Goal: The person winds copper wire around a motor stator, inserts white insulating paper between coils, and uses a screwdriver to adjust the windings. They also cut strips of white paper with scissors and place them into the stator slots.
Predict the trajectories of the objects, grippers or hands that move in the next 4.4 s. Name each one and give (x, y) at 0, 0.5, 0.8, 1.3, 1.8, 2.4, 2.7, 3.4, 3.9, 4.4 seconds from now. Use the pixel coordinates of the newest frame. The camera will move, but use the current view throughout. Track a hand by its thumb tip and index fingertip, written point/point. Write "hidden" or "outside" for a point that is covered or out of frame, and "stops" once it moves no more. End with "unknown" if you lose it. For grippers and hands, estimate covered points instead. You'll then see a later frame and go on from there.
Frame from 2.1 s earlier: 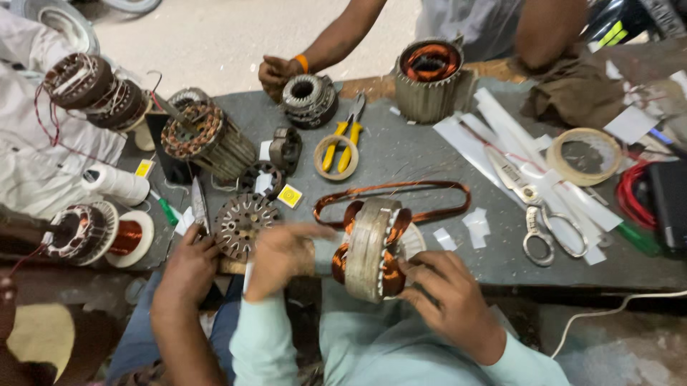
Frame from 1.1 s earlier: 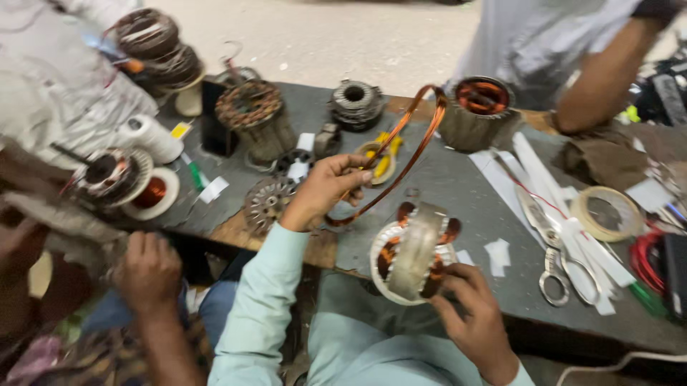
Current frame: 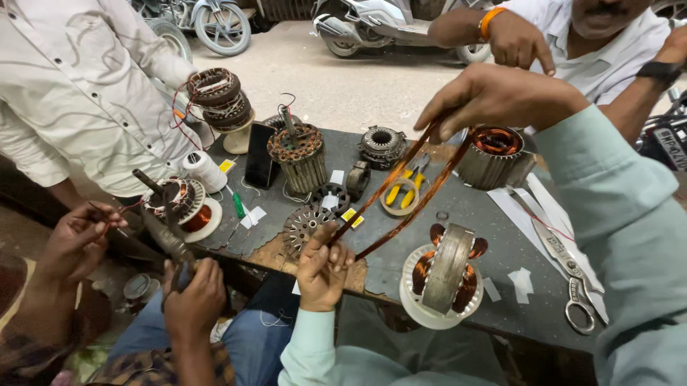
long copper wire coil loop: (403, 191) (391, 187) (370, 211) (404, 194) (416, 195) (388, 189) (401, 193) (390, 213) (394, 199) (365, 222)
left hand: (323, 252)/(333, 227) (320, 236)/(332, 215) (387, 197)/(397, 176) (388, 234)/(393, 234) (325, 323)/(325, 328) (328, 264)/(317, 243) (380, 189)/(386, 149) (339, 239)/(340, 231) (372, 233)/(342, 203) (415, 227)/(386, 177)
right hand: (438, 135)/(416, 127) (408, 94)/(398, 104) (370, 165)/(358, 163) (405, 133)/(393, 133) (427, 101)/(414, 106) (424, 92)/(416, 114) (418, 119)/(405, 138) (414, 138)/(399, 137) (399, 148)/(385, 147) (417, 166)/(393, 176)

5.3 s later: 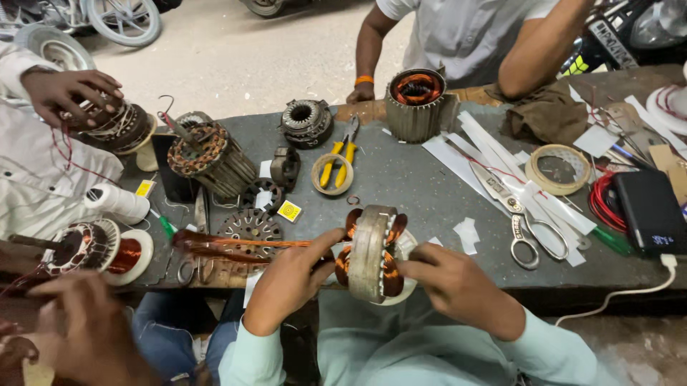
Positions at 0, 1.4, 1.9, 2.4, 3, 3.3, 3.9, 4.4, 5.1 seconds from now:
long copper wire coil loop: (268, 248) (425, 252) (421, 244) (428, 243) (426, 243) (427, 241) (429, 240) (439, 256) (439, 262)
left hand: (334, 268)/(340, 231) (347, 275)/(346, 258) (349, 272)/(354, 256) (348, 272)/(353, 255) (323, 282)/(342, 254) (363, 309)/(323, 251) (335, 240)/(341, 228) (353, 254)/(346, 242) (348, 248)/(346, 234)
right hand: (422, 279)/(403, 267) (449, 301)/(448, 273) (413, 278)/(408, 263) (416, 277)/(411, 266) (429, 282)/(406, 265) (427, 279)/(408, 267) (425, 277)/(412, 262) (419, 247)/(417, 237) (420, 247)/(411, 240)

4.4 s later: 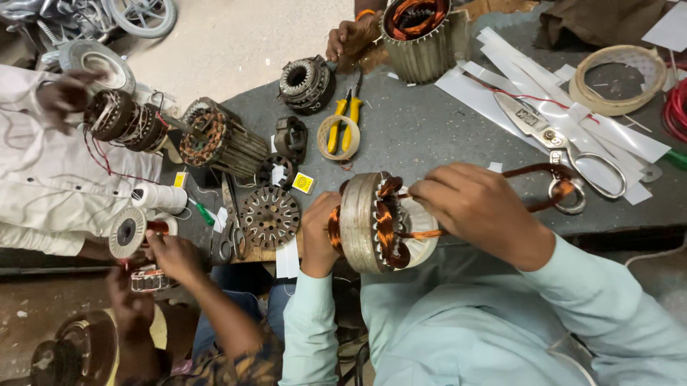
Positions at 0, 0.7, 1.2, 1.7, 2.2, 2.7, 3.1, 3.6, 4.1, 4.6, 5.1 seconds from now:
long copper wire coil loop: (451, 209) (454, 215) (450, 221) (473, 217) (391, 193) (449, 197) (505, 202) (502, 216) (497, 220) (479, 230) (484, 173)
steel ring stator with copper windings: (368, 222) (372, 223) (369, 232) (391, 234) (457, 203) (485, 195) (488, 201) (426, 221) (407, 225) (413, 213) (440, 198)
left hand: (359, 218)/(349, 207) (355, 211)/(350, 198) (360, 220)/(357, 203) (358, 222)/(363, 205) (370, 237)/(388, 229) (368, 232)/(370, 228) (367, 233)/(367, 227) (364, 241)/(373, 232) (354, 232)/(363, 208) (410, 265)/(355, 194) (368, 240)/(375, 229)
right hand: (424, 204)/(420, 193) (428, 202)/(416, 197) (477, 214)/(442, 182) (566, 190)/(550, 173) (473, 189)/(459, 175) (538, 163)/(524, 150) (556, 160)/(550, 152) (651, 155)/(609, 177) (615, 185)/(605, 161) (448, 197)/(428, 181) (449, 211)/(427, 195)

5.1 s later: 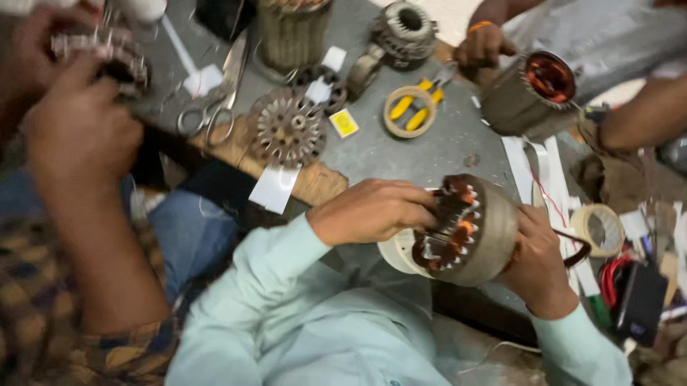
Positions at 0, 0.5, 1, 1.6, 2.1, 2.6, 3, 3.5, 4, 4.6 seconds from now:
long copper wire coil loop: (569, 249) hidden hidden hidden (579, 268) (561, 267) (482, 289) (499, 315) (492, 320) (485, 312)
steel ring stator with copper windings: (468, 229) (487, 234) (500, 237) (497, 229) (485, 221) (444, 217) (440, 225) stops
left hand: (408, 221)/(426, 219) (422, 228)/(414, 224) (432, 215)/(464, 182) (444, 197)/(453, 177) (428, 211)/(434, 182) (466, 261)/(445, 176) (442, 230)/(440, 152) (504, 281)/(529, 276) (505, 289)/(518, 285) (500, 289)/(511, 285)
right hand: (478, 247)/(481, 224) (476, 244)/(488, 218) (473, 246)/(492, 203) (483, 241)/(487, 205) (475, 246)/(487, 213) (480, 246)/(484, 209) (523, 323)/(527, 278) (527, 335)/(530, 325) (539, 347)/(521, 340) (540, 350)/(515, 339)

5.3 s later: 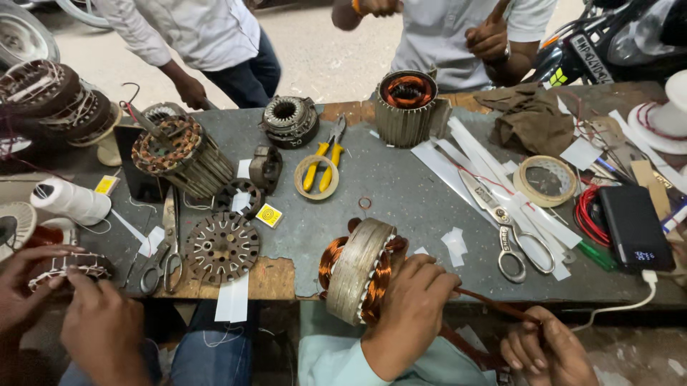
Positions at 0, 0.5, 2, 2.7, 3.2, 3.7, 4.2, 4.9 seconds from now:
long copper wire coil loop: (467, 316) (472, 315) (428, 335) (414, 293) (416, 291) (406, 286) (402, 286) (400, 284)
left hand: (453, 289)/(457, 277) (446, 292)/(459, 277) (397, 350)/(400, 351) (333, 266)/(344, 246) (343, 274)/(343, 256) (333, 270)/(332, 249) (334, 267)/(343, 248) (336, 273)/(334, 254)
right hand: (559, 314)/(526, 321) (559, 319)/(534, 319) (429, 303)/(422, 286) (401, 286)/(401, 282) (400, 289)/(403, 276) (391, 292)/(391, 274) (391, 294)/(389, 278) (389, 295)/(391, 281)

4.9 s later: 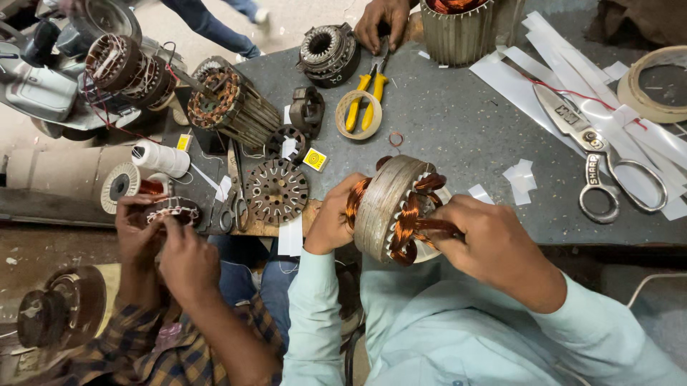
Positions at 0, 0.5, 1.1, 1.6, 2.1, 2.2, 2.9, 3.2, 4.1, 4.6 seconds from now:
long copper wire coil loop: (435, 226) (438, 230) (453, 235) (453, 235) (453, 235) (453, 235) (431, 222) (432, 222) (436, 224) (438, 230)
small white insulating paper piece: (522, 192) (522, 192) (506, 246) (467, 285) (466, 293) (461, 295) hidden hidden hidden hidden
left hand: (376, 217)/(376, 198) (378, 222)/(377, 191) (433, 306)/(430, 295) (457, 293)/(462, 274) (445, 296)/(447, 293) (438, 301)/(439, 296) (358, 220)/(366, 196) (361, 223)/(368, 201) (363, 227)/(368, 201) (356, 221)/(359, 199)
right hand: (432, 238)/(434, 224) (443, 242)/(439, 220) (512, 273)/(515, 263) (475, 300)/(476, 277) (477, 303)/(471, 293) (472, 305)/(468, 297) (434, 229)/(433, 221) (428, 235)/(428, 227) (448, 241)/(421, 229) (469, 236)/(439, 224)

